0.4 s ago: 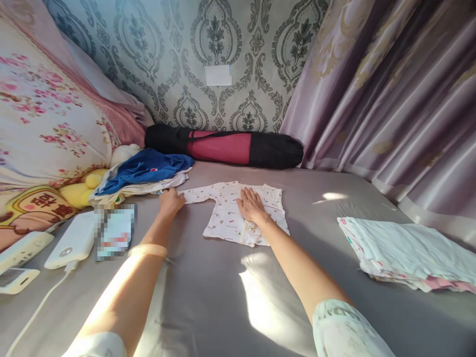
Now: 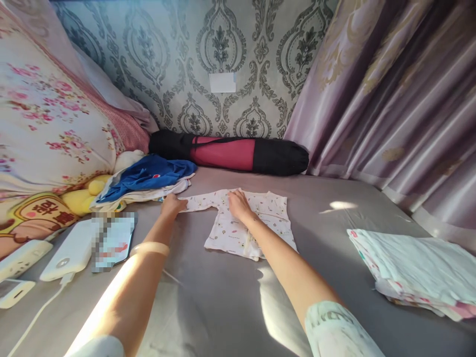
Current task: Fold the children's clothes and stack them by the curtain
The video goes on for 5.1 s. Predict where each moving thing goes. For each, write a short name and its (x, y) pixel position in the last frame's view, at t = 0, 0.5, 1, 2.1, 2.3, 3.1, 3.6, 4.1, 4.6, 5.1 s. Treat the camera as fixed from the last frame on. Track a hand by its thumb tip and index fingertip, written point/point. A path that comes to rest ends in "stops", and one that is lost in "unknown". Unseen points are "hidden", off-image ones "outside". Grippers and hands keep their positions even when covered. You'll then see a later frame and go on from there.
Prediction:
left hand: (186, 201)/(180, 201) (181, 187)/(178, 185) (188, 179)/(187, 183) (225, 200)/(229, 191) (230, 200)/(231, 193) (249, 199)/(250, 194) (245, 202)/(245, 195) (243, 201)/(239, 195) (237, 201)/(232, 194) (240, 195)/(235, 190)
right hand: (232, 199)/(228, 197) (217, 198)/(224, 192) (215, 194)/(223, 189) (263, 202)/(264, 193) (267, 204)/(269, 195) (251, 209)/(248, 195) (250, 206)/(247, 197) (253, 204)/(255, 197) (264, 204)/(269, 197) (267, 199)/(271, 192)

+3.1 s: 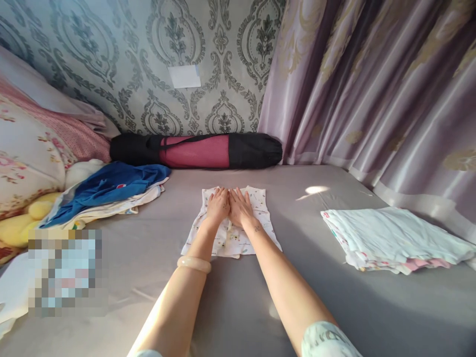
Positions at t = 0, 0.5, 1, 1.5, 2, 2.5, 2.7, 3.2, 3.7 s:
left hand: (227, 196)/(229, 191) (223, 200)/(224, 192) (222, 199)/(217, 194) (216, 200)/(211, 193) (217, 193)/(213, 189) (224, 197)/(220, 189) (226, 199)/(223, 190) (227, 205)/(222, 194) (217, 234)/(216, 219)
right hand: (230, 206)/(226, 193) (228, 204)/(226, 194) (231, 201)/(233, 193) (243, 199)/(248, 191) (245, 193)/(249, 186) (242, 195)/(246, 189) (236, 196)/(237, 189) (233, 199)/(234, 191) (251, 229)/(251, 214)

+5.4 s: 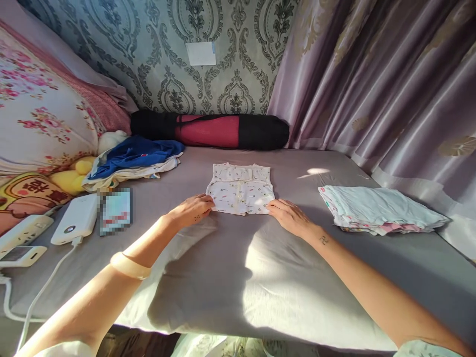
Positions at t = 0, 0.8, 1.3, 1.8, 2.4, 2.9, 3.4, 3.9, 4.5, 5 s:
white patterned baby shirt: (240, 188) (241, 189) (242, 177) stops
left hand: (211, 208)/(214, 212) (201, 204)/(213, 200) (215, 175)/(217, 176) (216, 164)/(219, 162) (215, 167)/(212, 162) (215, 171)/(217, 169) (215, 170)/(217, 169) (215, 171)/(217, 169) (234, 171)/(234, 170) (237, 171)/(234, 167)
right hand: (270, 211)/(264, 214) (273, 206)/(264, 208) (268, 184)/(261, 180) (266, 169)/(261, 166) (270, 170)/(272, 166) (271, 172)/(270, 170) (267, 173)/(267, 174) (271, 172)/(272, 170) (252, 167)/(249, 168) (248, 170)/(245, 166)

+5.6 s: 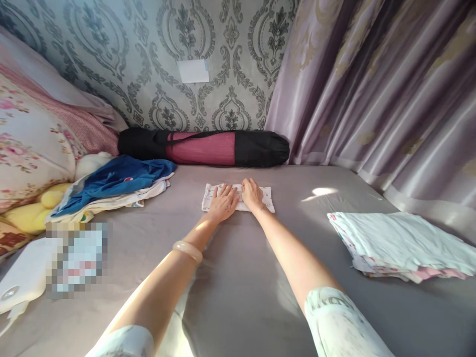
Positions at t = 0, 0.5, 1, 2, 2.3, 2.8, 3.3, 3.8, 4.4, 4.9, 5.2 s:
left hand: (237, 197)/(236, 189) (236, 197)/(235, 190) (237, 199)/(237, 190) (224, 195)/(220, 187) (215, 197)/(213, 190) (213, 197)/(215, 191) (209, 196)/(214, 190) (208, 196)/(213, 189) (205, 194)/(208, 185) (201, 193)/(203, 183) (202, 188)/(203, 182)
right hand: (245, 186)/(241, 186) (248, 193)/(245, 186) (241, 199)/(238, 189) (251, 196)/(254, 188) (258, 196)/(262, 188) (250, 194)/(253, 186) (240, 193)/(242, 184) (232, 194)/(234, 186) (217, 194)/(223, 184) (211, 194)/(218, 184) (207, 194)/(213, 186)

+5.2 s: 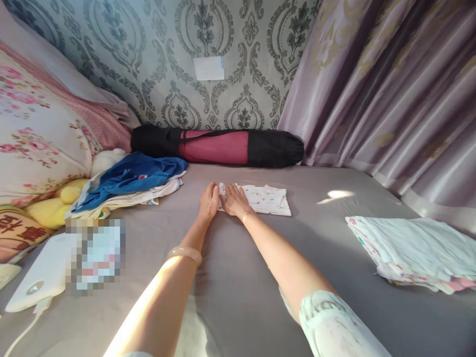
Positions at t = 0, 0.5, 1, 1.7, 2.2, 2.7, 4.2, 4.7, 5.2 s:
white patterned baby shirt: (252, 199) (252, 199) (252, 199) (252, 199) (252, 199) (252, 199) (253, 195) (257, 199) (255, 235)
left hand: (216, 187)/(217, 182) (217, 187)/(217, 182) (231, 197)/(233, 188) (233, 200)/(233, 192) (242, 195)/(234, 195) (250, 196)/(245, 188) (228, 184)/(228, 182) (220, 197)/(224, 194) (213, 246)/(224, 242)
right hand: (221, 194)/(226, 186) (216, 199)/(217, 185) (239, 196)/(237, 187) (262, 195)/(261, 187) (263, 197)/(263, 189) (262, 195)/(262, 188) (283, 189)/(280, 187) (303, 202)/(290, 195) (306, 249)/(285, 248)

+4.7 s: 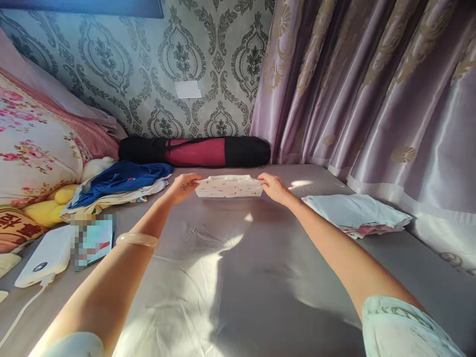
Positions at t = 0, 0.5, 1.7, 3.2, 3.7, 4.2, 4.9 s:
white patterned baby shirt: (229, 185) (229, 214) stops
left hand: (199, 186)/(204, 185) (195, 225)/(205, 223) (233, 221)/(230, 201) (207, 213)/(208, 204) (196, 210)/(201, 199) (192, 210)/(198, 198) (196, 204)/(201, 200)
right hand: (265, 185)/(256, 182) (268, 220)/(254, 223) (234, 211)/(237, 199) (226, 211)/(225, 202) (214, 209)/(217, 200) (206, 209)/(210, 199) (196, 212)/(199, 200)

